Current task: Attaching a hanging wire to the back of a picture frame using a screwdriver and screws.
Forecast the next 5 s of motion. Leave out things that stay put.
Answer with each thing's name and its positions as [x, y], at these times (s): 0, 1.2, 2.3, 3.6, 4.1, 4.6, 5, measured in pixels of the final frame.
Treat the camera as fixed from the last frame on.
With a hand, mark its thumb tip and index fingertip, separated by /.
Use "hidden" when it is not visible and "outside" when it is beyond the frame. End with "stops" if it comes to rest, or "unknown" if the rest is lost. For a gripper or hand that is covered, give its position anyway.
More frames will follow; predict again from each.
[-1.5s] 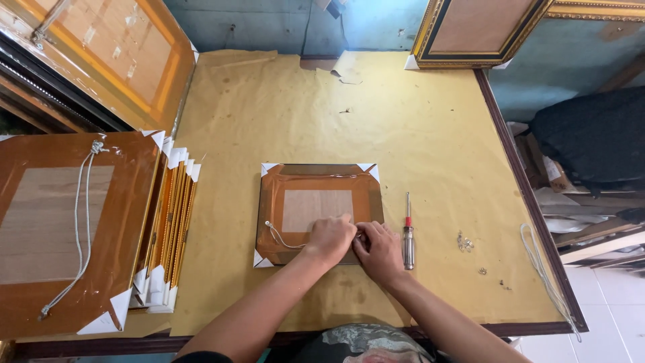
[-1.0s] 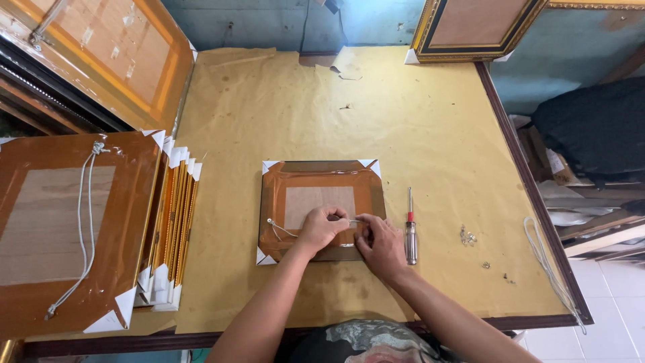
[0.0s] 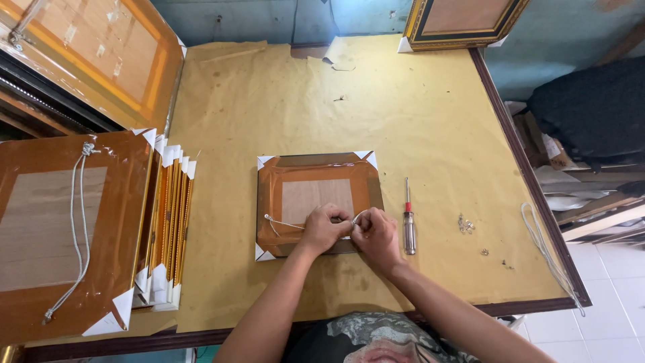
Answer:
right hand: [356, 227]/[366, 230] [358, 227]/[366, 226] [361, 227]/[366, 229] [389, 208]/[388, 207] [366, 217]/[362, 211] [367, 223]/[365, 221] [367, 226]/[362, 221]

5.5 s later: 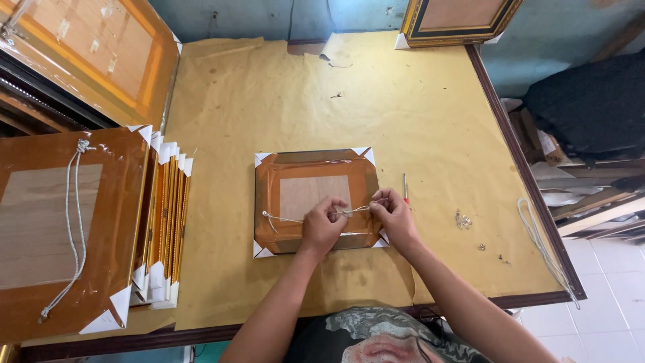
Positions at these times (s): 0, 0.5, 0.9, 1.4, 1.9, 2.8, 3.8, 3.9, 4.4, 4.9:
white hanging cord: [303, 221] [336, 213] [343, 213] [344, 214] [344, 215] [344, 214] [352, 212] [353, 213] [351, 208] [329, 184]
left hand: [344, 218]/[344, 209] [338, 207]/[332, 199] [350, 221]/[347, 210] [352, 226]/[350, 215] [350, 227]/[348, 216] [352, 227]/[350, 215] [350, 224]/[350, 209] [350, 225]/[351, 208] [345, 212]/[349, 210] [333, 173]/[331, 152]
right hand: [374, 205]/[374, 199] [377, 211]/[370, 204] [374, 216]/[370, 205] [375, 215]/[370, 209] [373, 217]/[368, 207] [376, 214]/[376, 207] [387, 196]/[384, 200] [392, 187]/[389, 189] [370, 195]/[368, 179] [351, 196]/[348, 194]

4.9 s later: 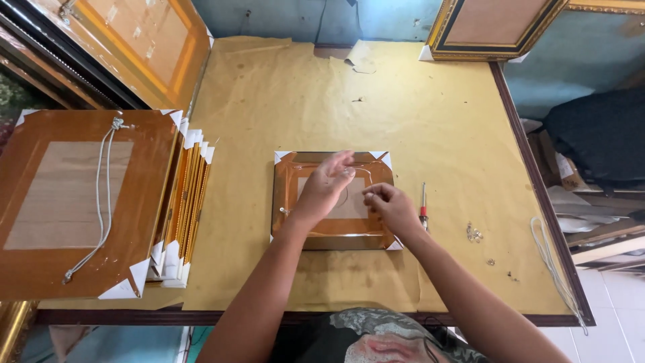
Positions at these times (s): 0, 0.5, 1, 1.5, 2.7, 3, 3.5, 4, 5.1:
white hanging cord: [349, 182] [335, 189] [334, 190] [330, 191] [330, 193] [331, 194] [331, 195] [331, 218] [399, 219]
left hand: [354, 170]/[353, 151] [283, 220]/[282, 217] [281, 214]/[281, 213] [280, 216]/[277, 215] [267, 207]/[266, 203] [279, 217]/[278, 217] [277, 212]/[272, 212] [257, 200]/[257, 189] [372, 224]/[369, 228]
right hand: [368, 197]/[364, 194] [355, 218]/[346, 204] [336, 225]/[332, 221] [338, 226]/[332, 210] [338, 228]/[331, 210] [338, 228]/[332, 210] [338, 228]/[332, 210] [333, 223]/[340, 221] [445, 199]/[440, 214]

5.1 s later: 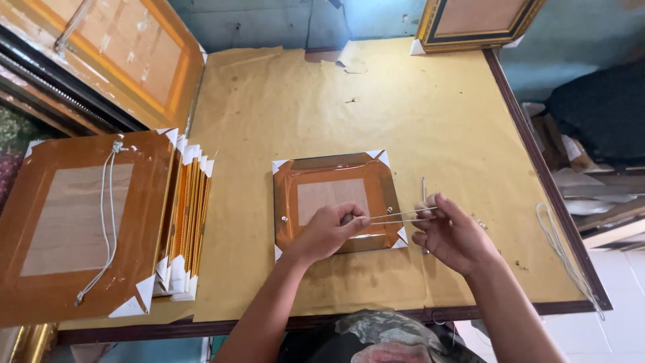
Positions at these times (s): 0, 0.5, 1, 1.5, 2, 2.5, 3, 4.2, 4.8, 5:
white hanging cord: [393, 217] [511, 231] [597, 251] [604, 257] hidden hidden hidden hidden hidden hidden
screwdriver with clear and red handle: [424, 202] [424, 202] [424, 202] [424, 202] [424, 202] [424, 202] [428, 215] [429, 194] [423, 198] [423, 199]
left hand: [366, 224]/[363, 228] [460, 230]/[453, 235] [559, 207]/[559, 207] [552, 210]/[559, 188] [421, 229]/[417, 204] [379, 264]/[368, 233] [384, 245]/[363, 231] [386, 228]/[390, 213] stops
right hand: [438, 193]/[434, 208] [590, 233]/[582, 240] [644, 297]/[635, 300] outside [543, 249]/[535, 243] [419, 242]/[420, 231] [413, 239]/[417, 229] [438, 188]/[450, 176] [431, 193]/[440, 180] [430, 193]/[438, 182]

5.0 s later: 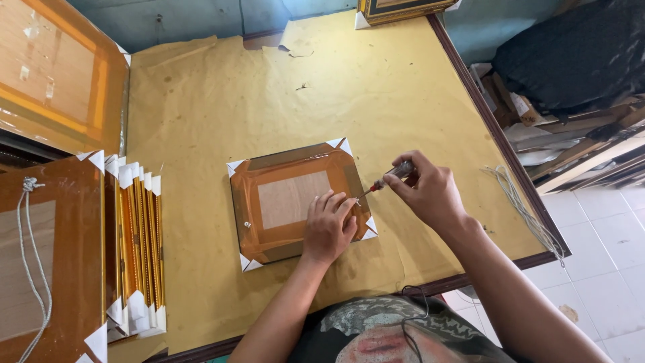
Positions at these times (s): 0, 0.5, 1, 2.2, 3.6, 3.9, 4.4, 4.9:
right hand: [389, 179]/[395, 166] [394, 162]/[413, 185] [393, 176]/[395, 177] [383, 160]/[383, 165] [369, 176]/[374, 176] [386, 177]/[381, 172] [387, 181]/[383, 177] [391, 181]/[386, 178]

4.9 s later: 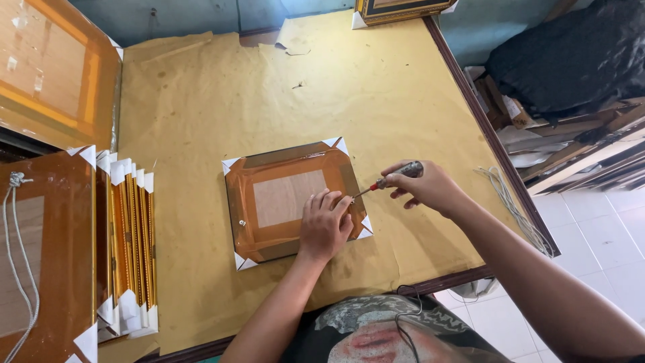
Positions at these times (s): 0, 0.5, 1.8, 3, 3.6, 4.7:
screwdriver with clear and red handle: [387, 182] [389, 179] [387, 183] [376, 183] stops
right hand: [387, 180]/[382, 177] [390, 178]/[391, 173] [395, 169]/[403, 186] [383, 170]/[382, 167] [379, 189]/[378, 186] [389, 188]/[387, 185]

